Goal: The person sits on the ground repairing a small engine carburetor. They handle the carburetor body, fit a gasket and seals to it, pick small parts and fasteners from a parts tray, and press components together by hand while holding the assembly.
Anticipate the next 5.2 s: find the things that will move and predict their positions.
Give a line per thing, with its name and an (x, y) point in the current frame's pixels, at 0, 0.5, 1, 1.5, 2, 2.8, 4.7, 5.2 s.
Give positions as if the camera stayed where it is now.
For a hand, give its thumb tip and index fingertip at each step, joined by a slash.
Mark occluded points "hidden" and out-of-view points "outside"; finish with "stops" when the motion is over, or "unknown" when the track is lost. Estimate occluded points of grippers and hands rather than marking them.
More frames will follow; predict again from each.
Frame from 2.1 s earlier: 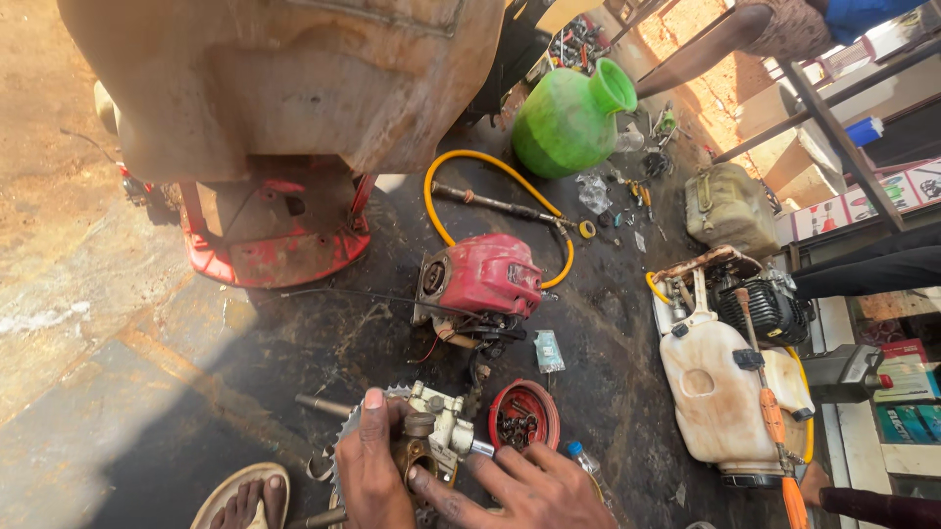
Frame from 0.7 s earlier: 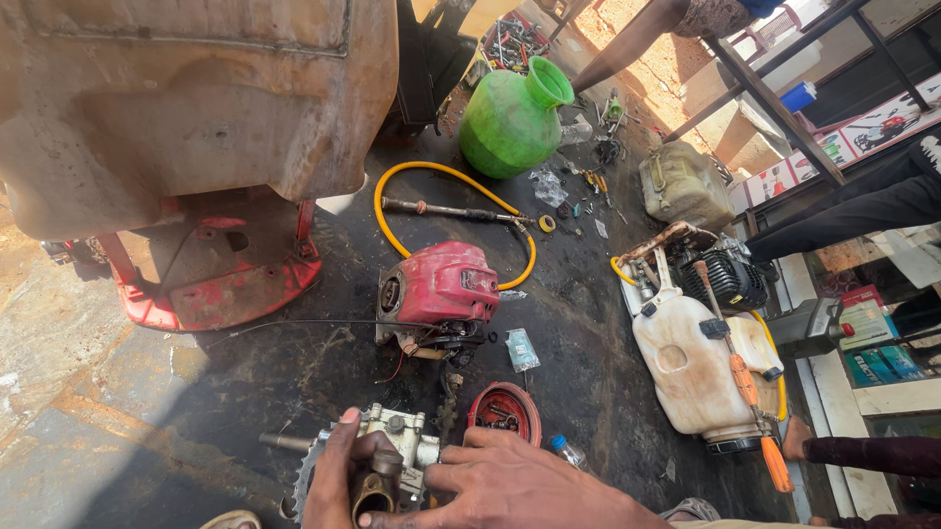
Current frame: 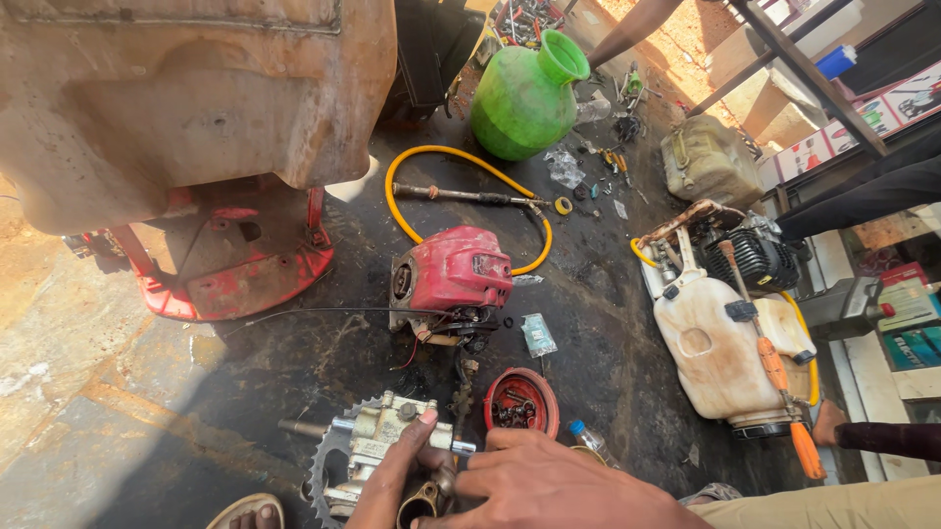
brass and grey flanged carburetor body: (426, 492) (438, 474) (407, 481) (277, 476) (306, 447) (320, 441) hidden hidden
left hand: (430, 446)/(438, 431) (409, 406)/(434, 429) (375, 424)/(401, 442) (243, 412)/(289, 424) (315, 382)/(343, 403) (355, 408)/(346, 380) unknown
right hand: outside/(426, 528) (495, 520)/(431, 497) outside/(397, 494) (536, 391)/(528, 373) (537, 411)/(536, 399) (537, 394)/(536, 385) unknown

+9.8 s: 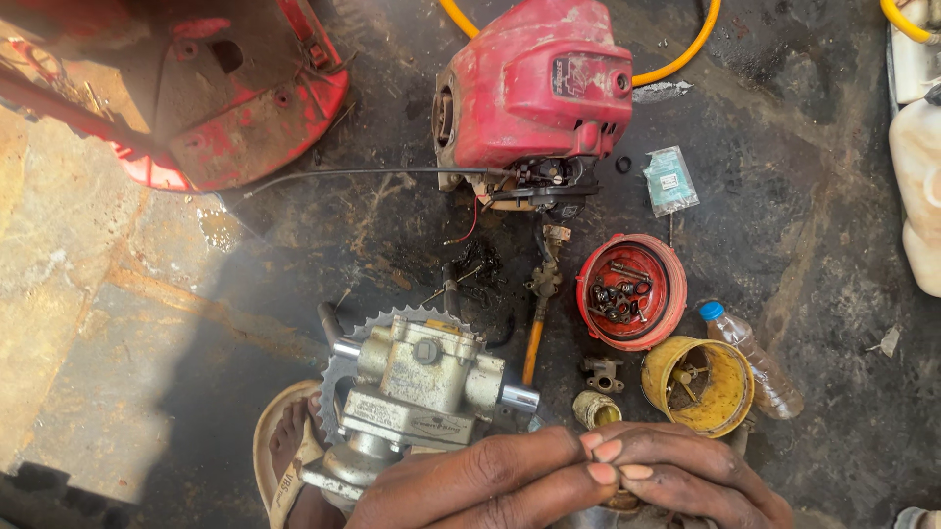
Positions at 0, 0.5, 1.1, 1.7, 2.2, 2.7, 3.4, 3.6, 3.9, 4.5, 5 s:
brass and grey flanged carburetor body: (610, 514) (614, 478) (620, 483) (528, 449) (445, 438) (421, 460) (406, 462) (430, 465) (437, 464) (449, 462) (469, 459)
small round sealing ring: (593, 415) (604, 427) (609, 444) (524, 405) (450, 398) hidden hidden hidden hidden hidden hidden
dark oval gasket plate: hidden hidden hidden hidden hidden hidden hidden hidden (621, 294) (636, 291) (529, 447)
left hand: (545, 520)/(583, 465) (537, 480)/(591, 414) (528, 466)/(589, 430) (484, 452)/(524, 387) (339, 399)/(454, 376) (363, 387)/(440, 426) (359, 392)/(434, 466) (396, 391)/(462, 469) (412, 388)/(473, 466) (434, 365)/(491, 427) (448, 383)/(497, 411)
right hand: (653, 526)/(644, 466) (616, 492)/(629, 415) (653, 497)/(643, 422) (558, 452)/(565, 398) (630, 363)/(630, 323) (621, 326)/(631, 301) (614, 305)/(620, 285) (586, 297)/(602, 268) (597, 295)/(612, 265) (637, 306)/(654, 272) (530, 485)/(551, 413)

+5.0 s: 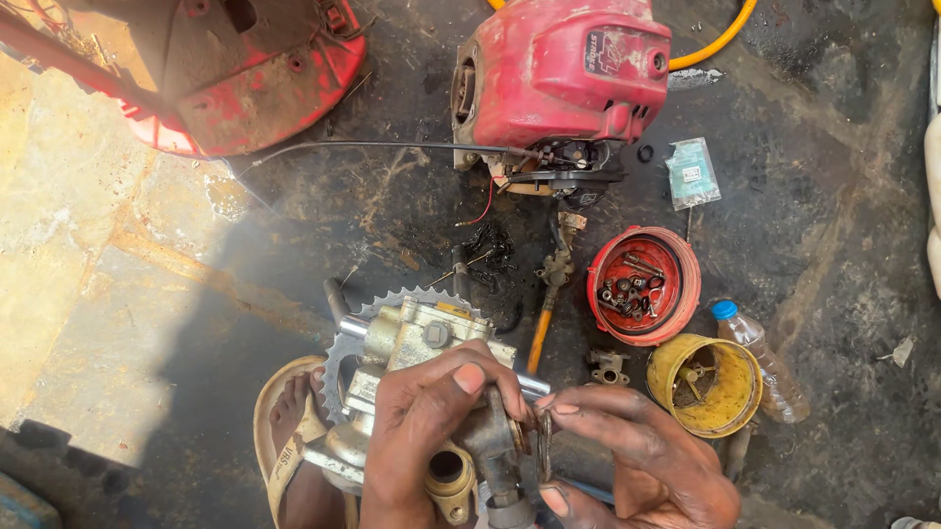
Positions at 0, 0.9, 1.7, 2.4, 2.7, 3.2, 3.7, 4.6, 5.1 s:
brass and grey flanged carburetor body: (482, 456) (412, 485) (411, 495) (372, 456) (399, 460) outside (160, 423) outside hidden
dark oval gasket plate: (544, 445) (482, 455) (436, 456) (400, 428) (434, 429) (337, 404) (214, 372) (283, 494) hidden
round metal valve with black seal: hidden hidden hidden hidden hidden hidden (478, 249) (858, 503) outside
left hand: (464, 374)/(512, 405) (385, 400)/(439, 399) (358, 433)/(452, 438) (324, 364)/(393, 396) (363, 366)/(427, 402) (305, 417)/(420, 440) (60, 319)/(192, 345) (121, 421)/(235, 493) unknown
right hand: (543, 485)/(570, 412) (500, 491)/(516, 422) (468, 490)/(527, 441) (643, 297)/(639, 277) (635, 291)/(628, 262) (603, 293)/(596, 268) (468, 254)/(470, 231) outside/(866, 462) outside/(865, 524)

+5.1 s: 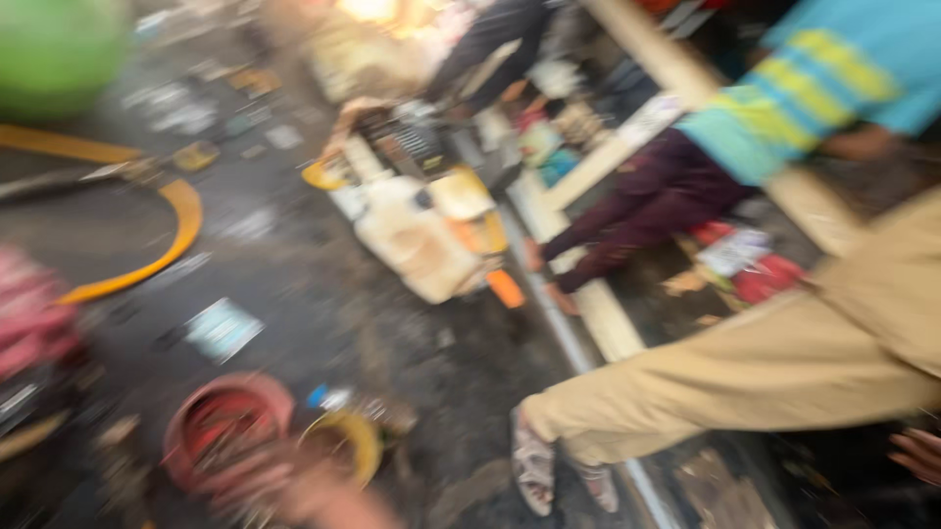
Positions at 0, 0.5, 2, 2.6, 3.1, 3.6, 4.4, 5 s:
round metal valve with black seal: (269, 404) (323, 393) outside outside outside outside outside outside
right hand: (279, 442)/(262, 421) (313, 448)/(292, 406) outside outside outside outside (195, 433)/(181, 421) (182, 439)/(185, 425)

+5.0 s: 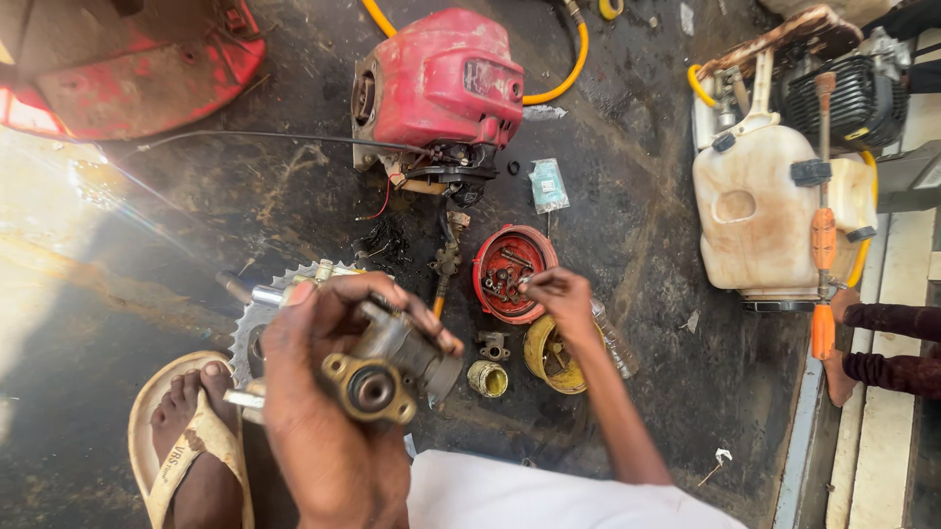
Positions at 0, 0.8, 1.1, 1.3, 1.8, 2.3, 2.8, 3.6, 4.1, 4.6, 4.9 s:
brass and grey flanged carburetor body: (390, 367) outside outside hidden hidden outside outside outside (261, 293) (206, 347) (182, 348)
dark oval gasket plate: (404, 316) hidden hidden hidden hidden hidden hidden outside hidden hidden hidden
round metal valve with black seal: (372, 389) outside outside hidden hidden outside outside hidden hidden hidden hidden
round metal valve with black seal: (525, 284) outside outside outside outside outside outside outside hidden hidden hidden
left hand: (291, 294)/(387, 300) outside unknown
right hand: (514, 278)/(520, 267) outside outside outside outside outside outside outside outside outside (424, 412)/(436, 325)

